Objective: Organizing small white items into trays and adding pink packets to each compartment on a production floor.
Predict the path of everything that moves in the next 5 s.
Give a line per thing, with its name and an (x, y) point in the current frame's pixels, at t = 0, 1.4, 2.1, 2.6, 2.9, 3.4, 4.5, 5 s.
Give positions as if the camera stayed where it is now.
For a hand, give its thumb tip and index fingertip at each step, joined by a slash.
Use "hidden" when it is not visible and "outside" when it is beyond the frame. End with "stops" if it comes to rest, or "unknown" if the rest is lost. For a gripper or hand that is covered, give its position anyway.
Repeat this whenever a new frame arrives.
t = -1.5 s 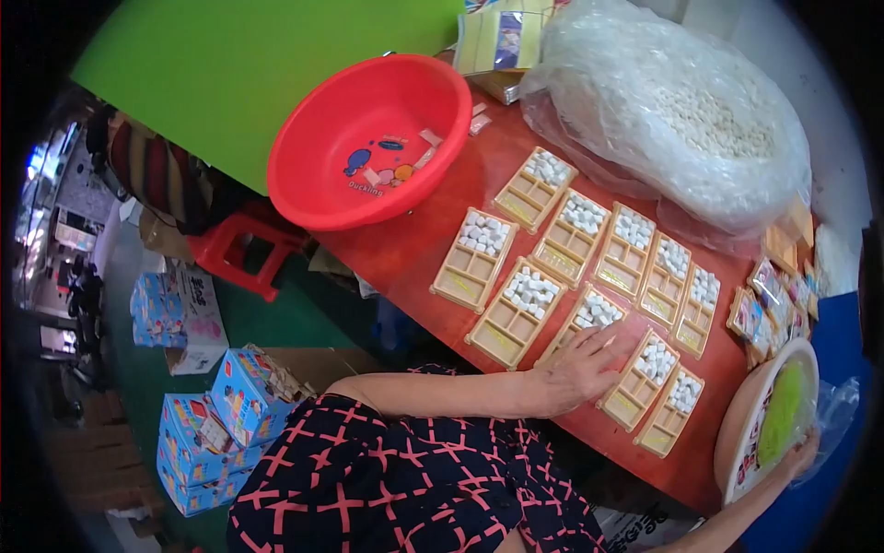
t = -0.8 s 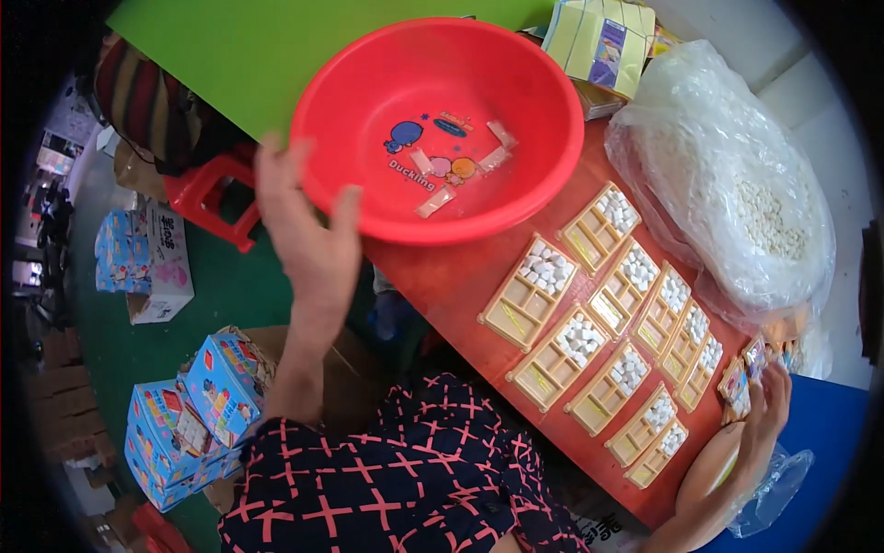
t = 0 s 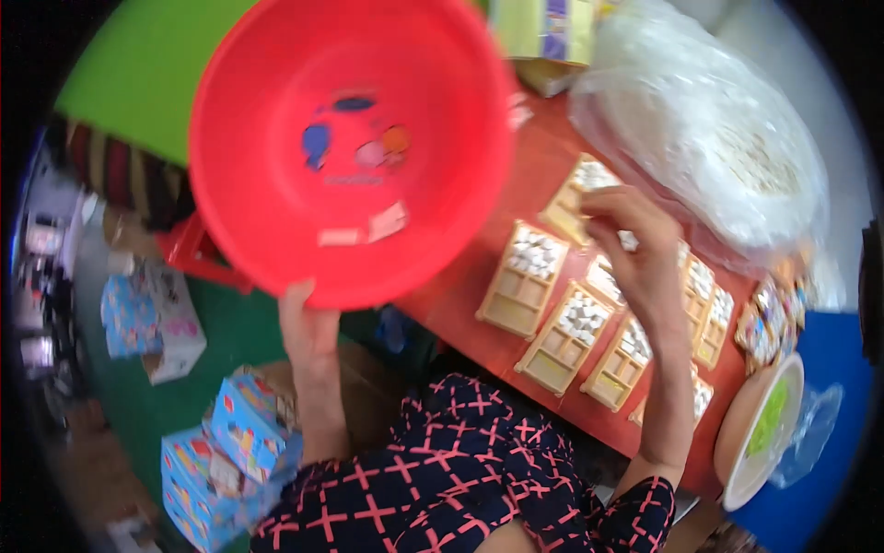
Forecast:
red plastic basin: (352, 145) (374, 164) (725, 289) outside (554, 541) outside outside outside
few small pink packets: (370, 227) (420, 218) hidden hidden hidden hidden hidden hidden
left hand: (310, 283)/(299, 245) (350, 278)/(313, 246) (614, 340)/(624, 274) (605, 484)/(628, 490) (609, 436)/(628, 436) (618, 437)/(629, 438) (598, 404)/(603, 413) (617, 501)/(618, 498)
right hand: (596, 227)/(592, 211) (429, 219)/(430, 189) (617, 401)/(640, 381) (544, 552)/(563, 548) (529, 542)/(537, 549) (514, 552)/outside outside outside

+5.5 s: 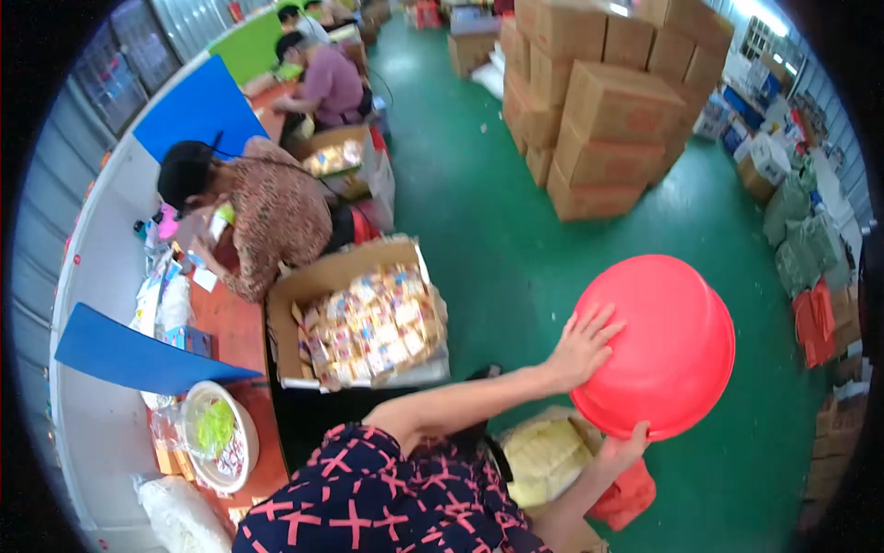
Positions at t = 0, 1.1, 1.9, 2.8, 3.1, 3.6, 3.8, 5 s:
red plastic basin: (652, 347) (630, 244) (488, 170) (434, 101) (427, 87) (432, 59) (429, 51) (451, 33)
few small pink packets: hidden hidden hidden hidden hidden (443, 63) (438, 52) (458, 35)
left hand: (608, 349)/(614, 313) (642, 245)/(626, 214) (453, 162)/(454, 176) (412, 121)/(404, 120) (403, 95)/(398, 96) (405, 65)/(405, 67) (405, 56)/(403, 58) (430, 29)/(430, 31)
right hand: (650, 425)/(654, 411) (687, 284)/(671, 285) (533, 200)/(524, 182) (444, 116)/(441, 120) (426, 103)/(432, 104) (444, 61)/(442, 62) (439, 49)/(438, 51) (480, 34)/(480, 33)

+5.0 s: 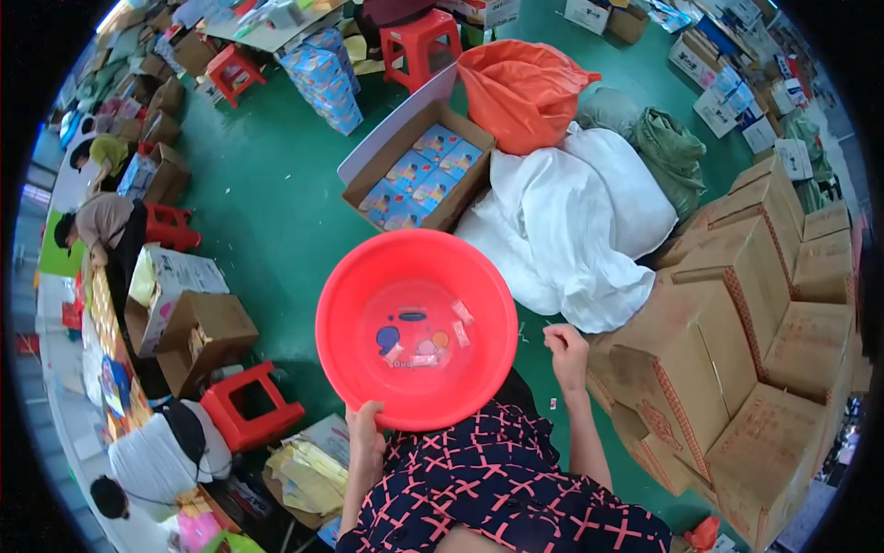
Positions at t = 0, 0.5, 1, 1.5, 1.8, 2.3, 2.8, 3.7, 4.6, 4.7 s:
red plastic basin: (417, 330) (393, 273) (392, 292) (398, 252) (403, 242) (403, 259) (415, 250) (404, 264) (406, 252) (405, 253)
few small pink packets: (453, 332) (425, 253) (411, 262) (422, 229) (427, 221) (428, 240) (439, 231) (435, 248) (444, 251) (442, 250)
orange woven sack: (525, 94) (525, 94) (519, 92) (512, 75) (526, 107) (531, 118) (521, 114) (513, 104) stops
loose white woven sack: (559, 238) (559, 238) (559, 238) (559, 238) (559, 238) (559, 238) (559, 238) (559, 238) (576, 198) (576, 198)
left hand: (379, 403)/(363, 382) (375, 336)/(369, 328) (369, 336)/(370, 341) (366, 290)/(366, 292) (370, 273)/(359, 270) (369, 289)/(357, 283) (383, 277)/(372, 272) (363, 288)/(357, 287) (352, 263)/(349, 253) (351, 264)/(349, 254)
right hand: (552, 335)/(550, 332) (526, 137)/(523, 123) (515, 123)/(514, 122) (501, 95)/(497, 89) (526, 159)/(543, 150) (498, 106)/(506, 109) (465, 100)/(482, 90) (555, 201)/(566, 191) (520, 156)/(547, 144) (519, 155)/(545, 143)

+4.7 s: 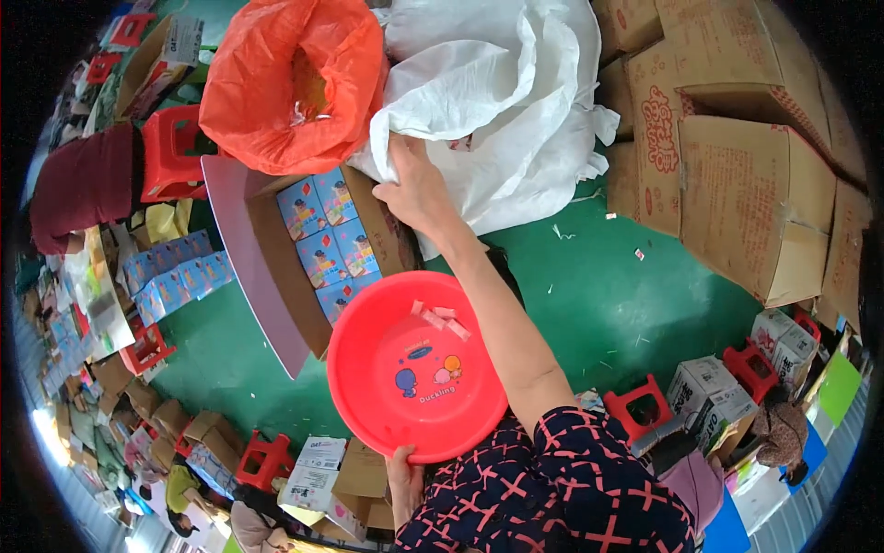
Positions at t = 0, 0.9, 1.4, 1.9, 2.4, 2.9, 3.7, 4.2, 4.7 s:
red plastic basin: (420, 366) (434, 363) (384, 266) (792, 180) (828, 218) (834, 200) (181, 380) (193, 449) (148, 405)
few small pink packets: (439, 318) (459, 298) (376, 193) (673, 189) (820, 229) (780, 253) (227, 394) (192, 444) (143, 391)
loose white woven sack: (483, 104) (489, 170) (531, 129) (510, 131) stops
left hand: (409, 448)/(393, 428) (434, 432)/(422, 413) (417, 391)/(408, 368) (713, 226)/(683, 141) (555, 173)/(536, 132) (506, 239)/(496, 227) (460, 486)/(457, 482) (328, 470)/(323, 461) (287, 448)/(287, 444)
right hand: (382, 188)/(385, 128) (439, 338)/(423, 302) (606, 184)/(632, 133) (815, 292)/(820, 272) (793, 325)/(785, 310) (797, 244)/(815, 239) (335, 425)/(314, 420) (257, 472)/(251, 470) (192, 435)/(188, 434)

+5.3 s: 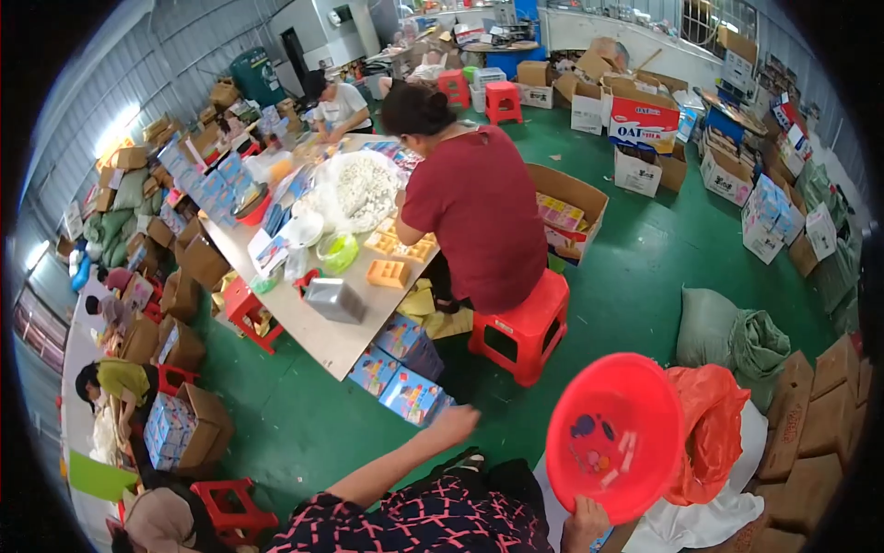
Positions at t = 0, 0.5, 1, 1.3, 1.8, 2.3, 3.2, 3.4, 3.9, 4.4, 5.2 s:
red plastic basin: (616, 440) (649, 333) (671, 267) (698, 239) (712, 201) (737, 212) (739, 282) (738, 276) (739, 249) (749, 269) (754, 273)
few small pink packets: (623, 453) (666, 351) (686, 284) (711, 255) (720, 212) (745, 225) (739, 290) (739, 292) (737, 262) (748, 280) (753, 282)
open green woven sack: (757, 353) (757, 353) (757, 353) (757, 353) (757, 353) (757, 353) (757, 353) (757, 353) (758, 356) (812, 325) (810, 307)
left hand: (470, 424)/(470, 420) (548, 342)/(548, 343) (614, 241)/(618, 252) (664, 214)/(660, 225) (680, 194)/(677, 189) (717, 194)/(717, 192) (770, 258)/(770, 262) (776, 293)/(777, 295) (776, 366)/(773, 370) (840, 339)/(837, 343) (829, 309)/(826, 316)
right hand: (583, 506)/(579, 495) (624, 397)/(625, 389) (659, 299)/(659, 297) (683, 260)/(683, 259) (710, 226)/(717, 215) (729, 236)/(731, 244) (724, 257)/(720, 262) (727, 246)/(719, 250) (742, 222)/(732, 220) (744, 239)/(733, 238) (746, 248)/(737, 246)

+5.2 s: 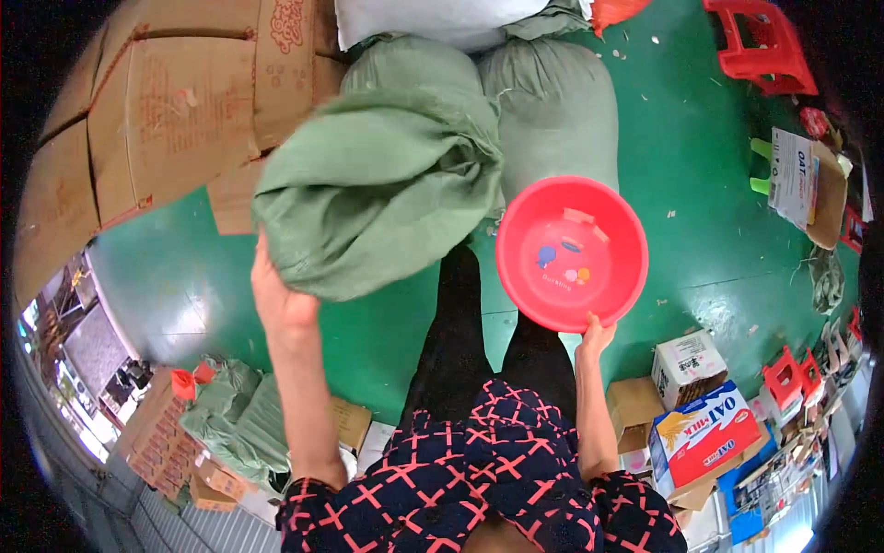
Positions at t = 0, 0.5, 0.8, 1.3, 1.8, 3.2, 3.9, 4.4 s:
red plastic basin: (572, 254) (574, 247) (578, 225) (579, 220) (602, 221) (575, 173) (540, 204) (540, 204)
few small pink packets: (584, 221) (582, 214) (592, 199) (588, 190) (612, 196) (594, 157) (551, 188) (551, 188)
open green woven sack: (380, 187) (268, 245) (346, 272) (399, 332) (398, 301) (423, 345) (430, 321) (415, 295)
left hand: (249, 240)/(262, 206) (79, 371)/(56, 338) (198, 381)/(200, 353) (313, 451)/(317, 428) (307, 398)/(303, 379) (381, 415)/(352, 410) (407, 379)/(420, 359) (349, 366)/(360, 346)
right hand: (590, 313)/(608, 304) (595, 299)/(610, 297) (590, 269)/(604, 272) (570, 264)/(579, 260) (418, 263)/(406, 253) (565, 227)/(571, 224) (424, 287)/(409, 257) (451, 183)/(443, 184)

